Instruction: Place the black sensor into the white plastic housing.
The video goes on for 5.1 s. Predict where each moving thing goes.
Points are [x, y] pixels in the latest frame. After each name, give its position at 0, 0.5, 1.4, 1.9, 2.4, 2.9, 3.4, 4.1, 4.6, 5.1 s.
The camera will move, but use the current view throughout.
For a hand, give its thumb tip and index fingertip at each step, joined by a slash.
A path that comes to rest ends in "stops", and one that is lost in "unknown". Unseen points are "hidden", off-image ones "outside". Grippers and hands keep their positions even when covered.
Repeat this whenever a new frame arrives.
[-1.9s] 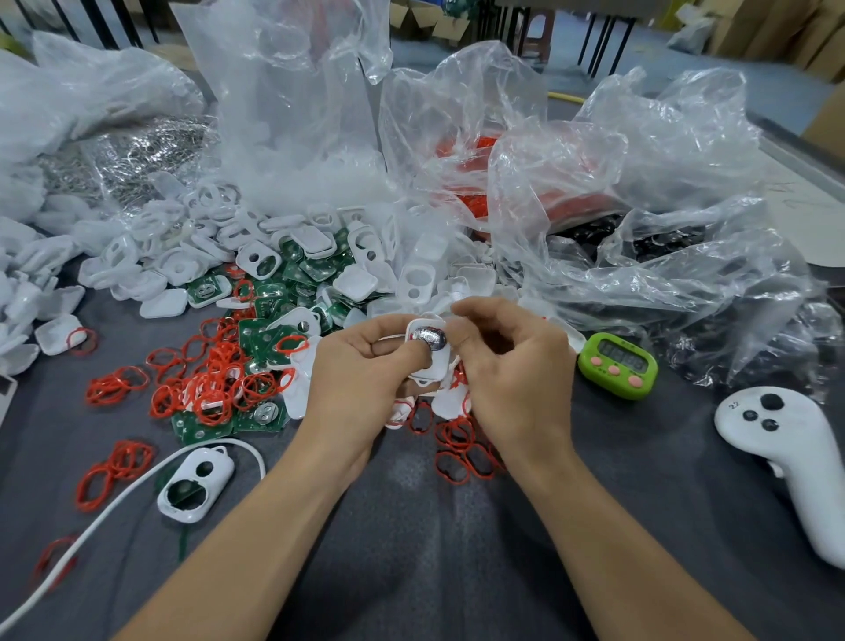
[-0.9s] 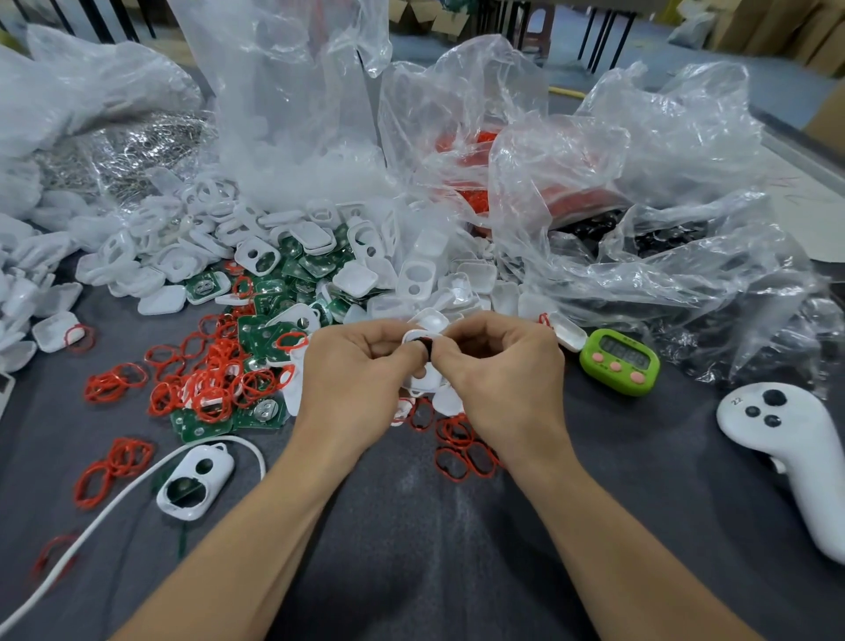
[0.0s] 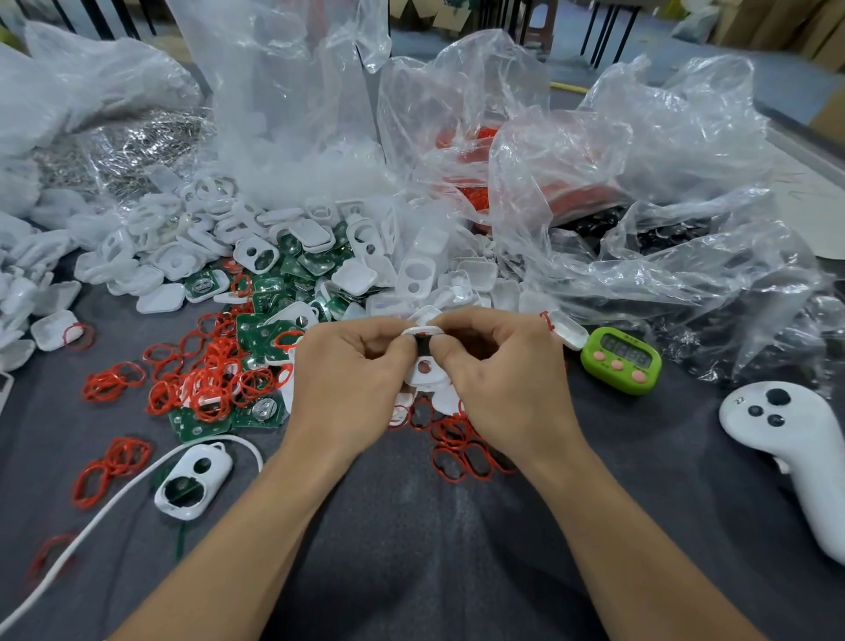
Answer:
white plastic housing: [424, 354] [429, 353] [425, 355] [429, 354] [425, 352] [380, 318] [359, 304] [364, 309] [372, 335] [390, 341]
black oval sensor: [422, 341] [426, 340] [427, 342] [429, 344] [422, 340] [377, 306] [360, 294] [364, 296] [370, 321] [389, 327]
left hand: [409, 334]/[444, 323] [422, 341]/[439, 326] [425, 335]/[437, 330] [423, 349]/[443, 327] [421, 345]/[442, 322] [383, 305]/[397, 291] [354, 295]/[372, 269] [366, 301]/[378, 274] [390, 334]/[401, 307] [398, 349]/[416, 310]
right hand: [435, 333]/[426, 326] [439, 332]/[431, 328] [432, 342]/[421, 335] [442, 340]/[427, 333] [436, 340]/[422, 334] [459, 269]/[437, 249] [497, 248]/[487, 237] [482, 217]/[481, 202] [424, 320]/[425, 315] [430, 329]/[432, 316]

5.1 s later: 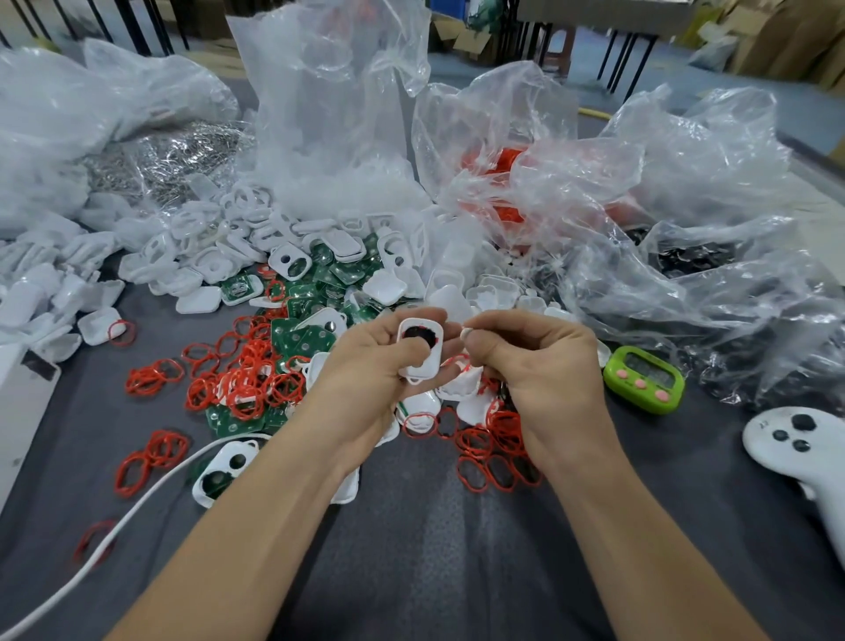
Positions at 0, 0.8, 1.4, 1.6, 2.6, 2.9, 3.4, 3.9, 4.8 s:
white plastic housing: [420, 350] [415, 332] [416, 330] [433, 333] [457, 324] [454, 323] [459, 325] [457, 345] [448, 344]
black oval sensor: [420, 337] [416, 320] [417, 318] [436, 322] [464, 312] [460, 312] [463, 315] [457, 336] [447, 332]
left hand: [428, 358]/[446, 321] [417, 332]/[435, 315] [417, 328]/[416, 315] [413, 333]/[425, 312] [452, 344]/[430, 334] [451, 344]/[427, 337] [448, 346]/[424, 332] [448, 367]/[462, 328] [446, 361]/[452, 323]
right hand: [461, 340]/[465, 328] [454, 350]/[457, 334] [452, 341]/[453, 335] [448, 344]/[449, 340] [459, 329]/[460, 329] [458, 325]/[461, 328] [451, 313]/[465, 317] [451, 355]/[457, 341] [460, 353]/[454, 349]

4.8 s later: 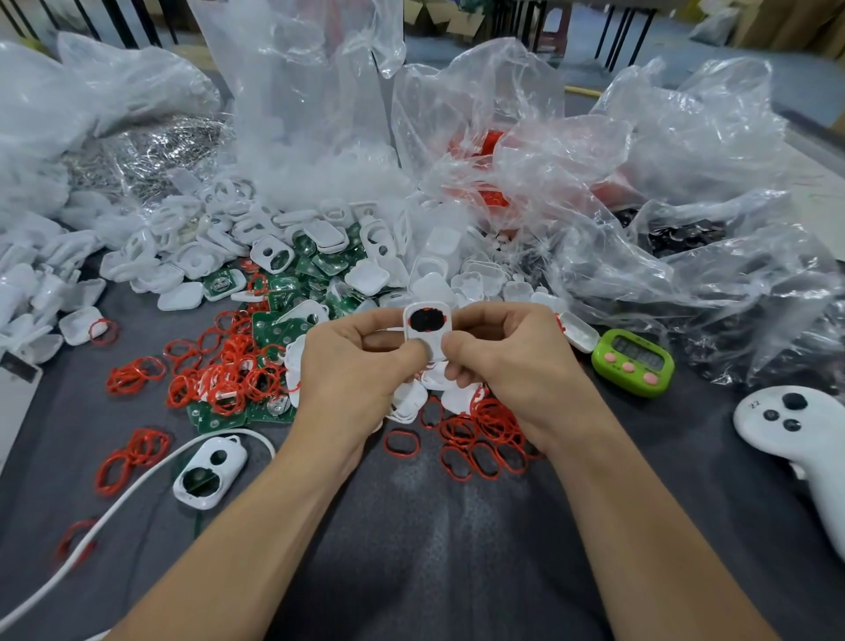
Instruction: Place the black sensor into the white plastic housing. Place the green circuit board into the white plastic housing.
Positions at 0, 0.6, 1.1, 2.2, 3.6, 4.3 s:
white plastic housing: [428, 332] [430, 328] [430, 327] [435, 346] [347, 311] [288, 285]
black oval sensor: [426, 320] [428, 317] [427, 316] [431, 334] [342, 301] [282, 276]
left hand: [427, 349]/[431, 311] [432, 333]/[439, 334] [431, 332]/[442, 332] [433, 339]/[456, 316] [343, 303]/[347, 282] [282, 290]/[278, 270]
right hand: [441, 341]/[434, 337] [441, 327]/[442, 315] [437, 324]/[438, 315] [440, 326]/[442, 339] [456, 333]/[444, 327] [384, 329]/[397, 281]

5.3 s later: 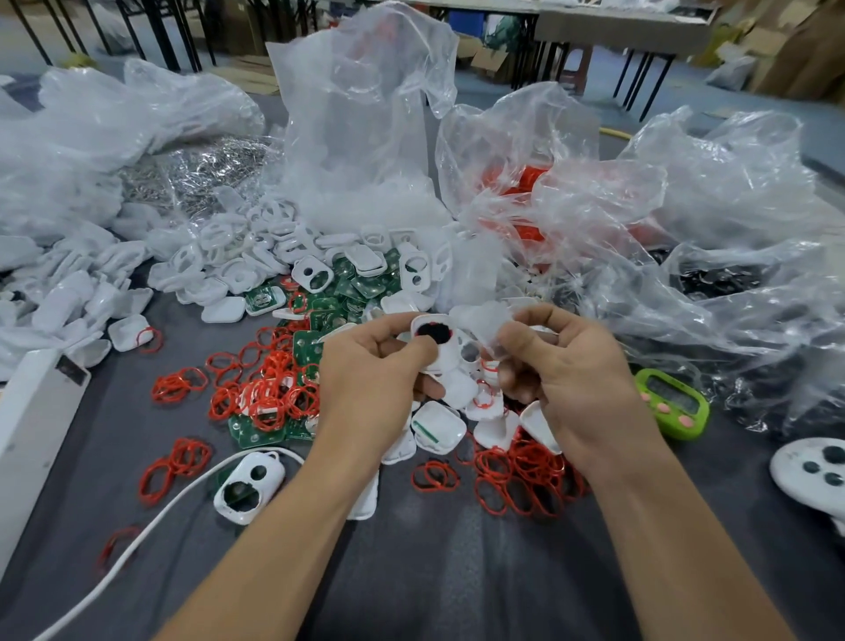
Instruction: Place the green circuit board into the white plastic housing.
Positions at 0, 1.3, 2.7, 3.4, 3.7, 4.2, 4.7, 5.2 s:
white plastic housing: [437, 342] [448, 353] [469, 387] [461, 392] [459, 388] stops
black oval sensor: [434, 333] [449, 342] [471, 374] [464, 375] [463, 375] [461, 376] [463, 372] [463, 368]
translucent silicone cover: [483, 324] [475, 346] [471, 384] [461, 392] [460, 387] stops
left hand: [431, 344]/[440, 327] [444, 353]/[457, 334] [461, 396]/[489, 362] [462, 371]/[485, 368] [462, 370]/[479, 364] [457, 368]/[475, 364] stops
right hand: [495, 328]/[506, 325] [497, 344]/[499, 336] [494, 342]/[497, 346] [465, 366]/[480, 365] [481, 360]/[479, 359] [469, 363]/[474, 374] [464, 356]/[478, 372] [463, 376]/[473, 374]

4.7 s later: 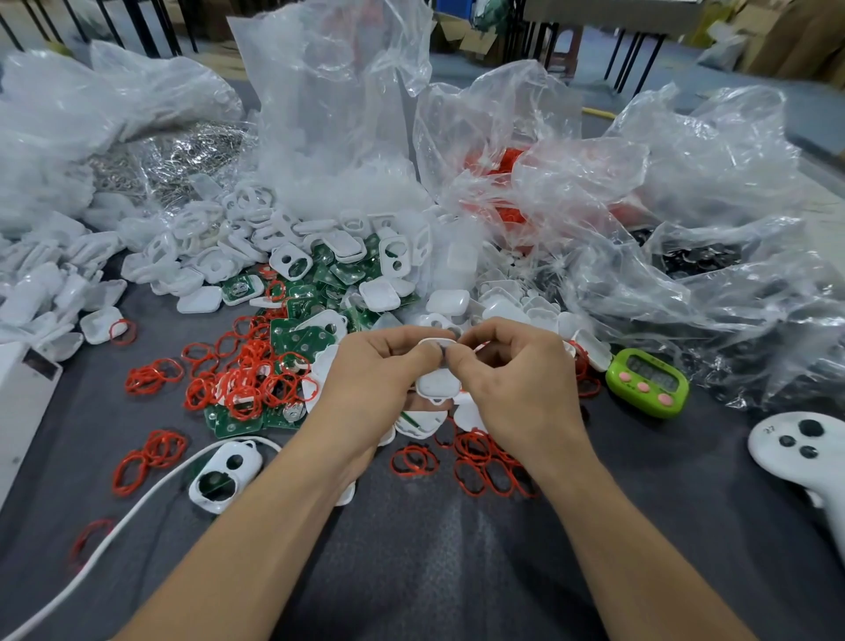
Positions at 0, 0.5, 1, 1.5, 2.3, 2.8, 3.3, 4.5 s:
white plastic housing: [438, 371] [434, 369] [419, 349] [325, 310] [337, 313] [402, 347] [414, 371] [413, 371]
black oval sensor: [441, 355] [441, 351] [420, 336] [325, 298] [337, 300] [405, 334] hidden hidden
translucent silicone cover: [438, 371] [434, 369] [419, 348] [325, 309] [337, 313] [402, 347] [414, 372] [413, 373]
green circuit board: hidden hidden hidden hidden [412, 289] [450, 314] [477, 337] [480, 431]
left hand: [438, 350]/[457, 345] [434, 350]/[452, 343] [413, 342]/[439, 326] [326, 305]/[338, 283] [337, 307]/[349, 287] [408, 335]/[420, 316] [422, 349]/[441, 337] [425, 359]/[439, 347]
right hand: [442, 339]/[456, 355] [441, 359]/[451, 357] [458, 317]/[449, 336] [352, 310]/[353, 305] [413, 292]/[397, 285] [449, 334]/[434, 313] [476, 337]/[463, 336] [471, 421]/[470, 431]

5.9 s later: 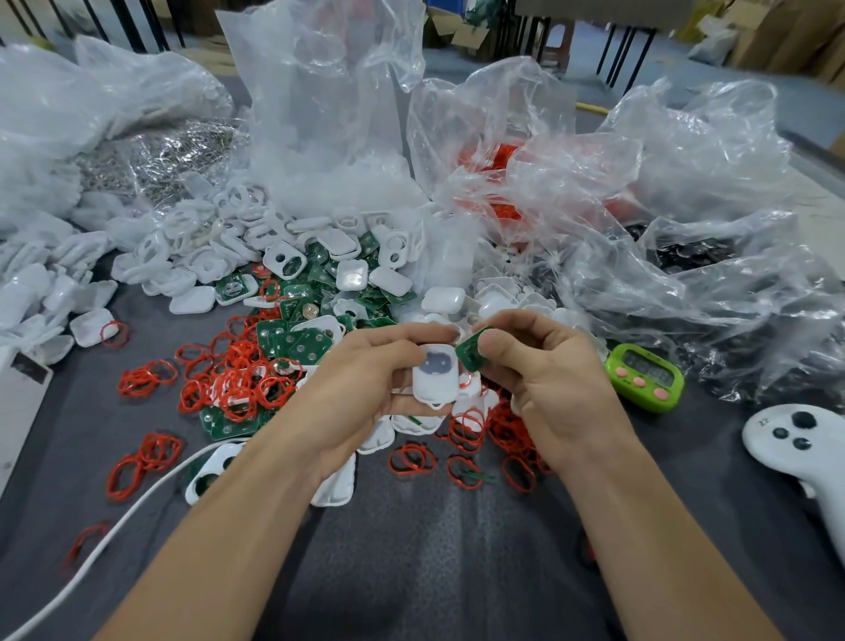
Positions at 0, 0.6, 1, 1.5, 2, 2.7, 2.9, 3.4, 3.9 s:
white plastic housing: [436, 374] [434, 354] [445, 355] [446, 344] [444, 342] [432, 338] [441, 336] stops
black oval sensor: [436, 362] [430, 342] hidden hidden hidden [428, 326] hidden hidden hidden
translucent silicone cover: [436, 373] [434, 353] hidden hidden hidden [432, 336] hidden hidden hidden
green circuit board: [474, 350] [473, 333] [445, 348] [445, 339] [441, 337] [458, 319] [441, 333] stops
left hand: [421, 358]/[458, 342] [417, 369]/[449, 320] [426, 394]/[459, 320] [424, 397]/[455, 310] [430, 382]/[456, 310] [432, 359]/[443, 298] [438, 365]/[450, 301] [443, 368]/[454, 304] [442, 365]/[456, 306]
right hand: [474, 341]/[482, 330] [479, 329]/[485, 322] [452, 340]/[460, 332] [441, 347]/[453, 321] [439, 345]/[453, 336] [462, 331]/[471, 327] [442, 347]/[456, 336] stops

